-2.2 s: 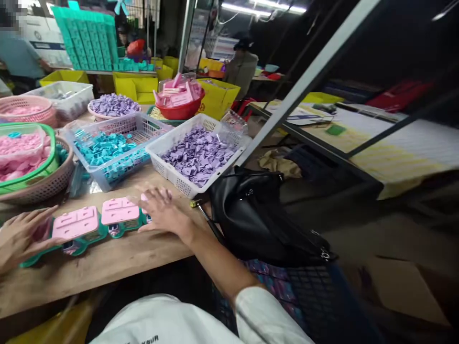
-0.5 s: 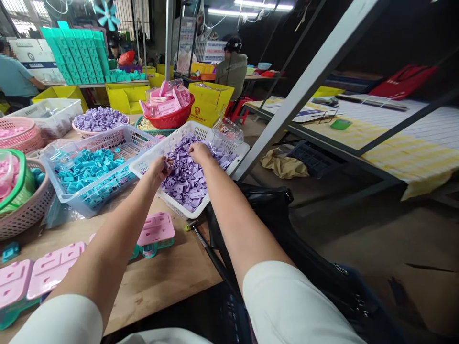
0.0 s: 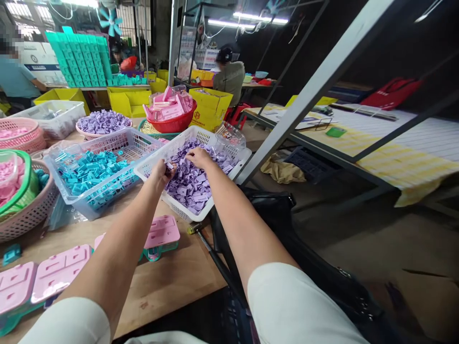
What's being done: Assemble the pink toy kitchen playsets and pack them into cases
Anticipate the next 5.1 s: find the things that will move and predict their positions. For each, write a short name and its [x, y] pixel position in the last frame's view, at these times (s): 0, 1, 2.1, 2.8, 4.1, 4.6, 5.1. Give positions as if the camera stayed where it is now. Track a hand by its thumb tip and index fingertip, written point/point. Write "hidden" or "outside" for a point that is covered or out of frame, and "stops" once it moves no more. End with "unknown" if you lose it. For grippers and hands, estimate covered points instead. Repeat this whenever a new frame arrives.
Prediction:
purple plastic door: hidden hidden [159, 215] [165, 216] [170, 229] stops
purple plastic door: hidden hidden hidden hidden [126, 231] [121, 234] [128, 242]
right hand: [186, 157]/[185, 159] [183, 167]/[181, 167] [162, 214]/[160, 216] [164, 218]/[157, 215] [122, 231]/[118, 232] [119, 240]/[116, 238] [80, 302]/[77, 303]

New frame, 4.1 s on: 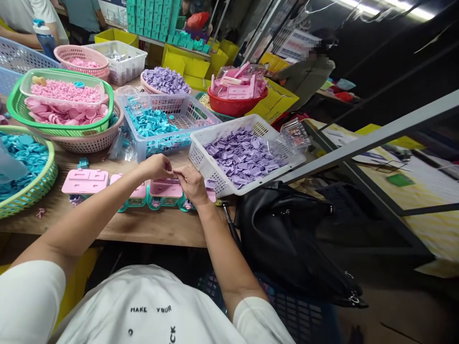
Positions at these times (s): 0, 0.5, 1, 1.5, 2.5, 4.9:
purple plastic door: hidden hidden [146, 211] [139, 202] [138, 175] hidden
purple plastic door: hidden hidden [127, 225] [118, 217] hidden [97, 175]
left hand: [177, 181]/[168, 176] [172, 182]/[170, 174] [143, 218]/[152, 201] [133, 202]/[135, 196] [138, 177]/[134, 181] [99, 180]/[98, 182]
right hand: [176, 172]/[169, 173] [175, 177]/[169, 176] [147, 202]/[141, 203] [134, 211]/[127, 195] [138, 174]/[139, 179] [98, 175]/[100, 178]

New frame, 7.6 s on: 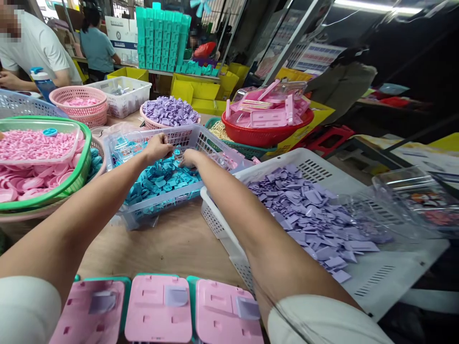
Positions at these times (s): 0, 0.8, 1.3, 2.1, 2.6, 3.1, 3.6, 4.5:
turquoise plastic door: hidden hidden hidden [237, 197] outside [220, 283] [222, 289] [226, 296]
turquoise plastic door: hidden [167, 137] [164, 137] [85, 244] outside hidden hidden outside
left hand: [173, 149]/[173, 146] [175, 142]/[176, 138] [180, 135]/[178, 138] [127, 243]/[152, 206] outside outside/[214, 327] outside/[215, 301] outside
right hand: [177, 164]/[181, 164] [176, 158]/[175, 156] [175, 169]/[176, 164] [220, 223]/[216, 192] outside [226, 310]/[217, 279] [223, 304]/[214, 276] outside

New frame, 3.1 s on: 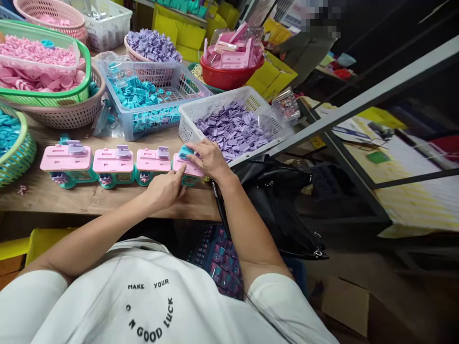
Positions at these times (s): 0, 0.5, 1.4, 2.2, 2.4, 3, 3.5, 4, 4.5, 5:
turquoise plastic door: hidden hidden [161, 174] [144, 145] [148, 149] [151, 147] [151, 151] [147, 158] stops
turquoise plastic door: hidden hidden hidden hidden hidden hidden hidden [123, 185] [113, 153] [114, 152]
turquoise plastic door: hidden hidden [151, 195] hidden hidden hidden hidden [110, 190] [89, 178] [65, 165]
left hand: [182, 186]/[182, 165] [182, 177]/[184, 156] [160, 165]/[160, 181] [147, 159]/[146, 161] [138, 158]/[140, 150] [139, 156]/[143, 156] [143, 167]/[147, 165] [113, 163]/[120, 172] [97, 153]/[102, 149] [104, 158]/[104, 151]
right hand: [188, 155]/[185, 146] [187, 157]/[184, 150] [161, 172]/[154, 169] [141, 149]/[144, 147] [146, 151]/[146, 148] [148, 149]/[146, 145] [149, 153]/[146, 148] [122, 185]/[116, 181] [103, 154]/[105, 150] [104, 159]/[104, 154]

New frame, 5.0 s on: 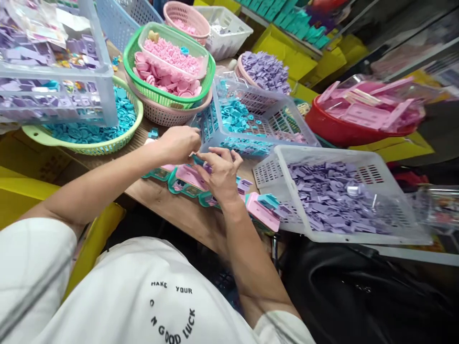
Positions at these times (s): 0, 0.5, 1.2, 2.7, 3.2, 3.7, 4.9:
turquoise plastic door: [170, 162] [154, 139] stops
handful of pink toy plates: hidden hidden hidden hidden [157, 64] [154, 63] [145, 64]
left hand: [194, 164]/[196, 156] [162, 146]/[165, 142] [154, 141]/[159, 141] unknown
right hand: [192, 164]/[192, 159] [162, 144]/[161, 134] [160, 142]/[157, 141] [168, 101]/[165, 100] [163, 57]/[159, 53] [160, 69]/[151, 58] [161, 46]/[153, 45]

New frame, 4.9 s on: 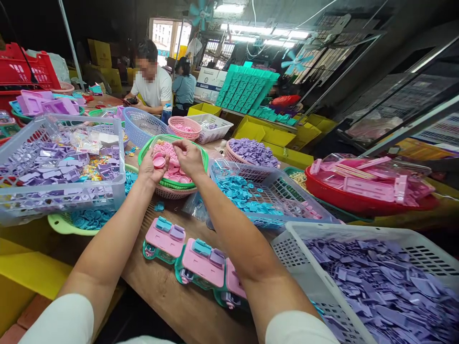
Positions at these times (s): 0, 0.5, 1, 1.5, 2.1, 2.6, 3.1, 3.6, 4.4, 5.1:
handful of pink toy plates: [159, 161] [155, 163] [167, 157] [165, 162] [166, 162] [167, 163] [168, 163] [167, 164] [235, 335] outside
handful of tiny pink pegs: hidden hidden hidden hidden hidden hidden hidden [205, 158] outside outside
left hand: [153, 147]/[161, 146] [157, 157]/[155, 150] [167, 148]/[168, 147] [168, 156]/[165, 150] [168, 155]/[167, 150] [169, 156]/[167, 151] [171, 156]/[169, 150] [171, 156]/[173, 148] [232, 343]/[256, 329] outside/[264, 341]
right hand: [171, 152]/[166, 151] [179, 180]/[175, 181] [173, 145]/[170, 148] [178, 153]/[179, 151] [183, 147]/[181, 142] [185, 154]/[182, 141] [184, 150]/[183, 142] [197, 148]/[192, 148] outside outside

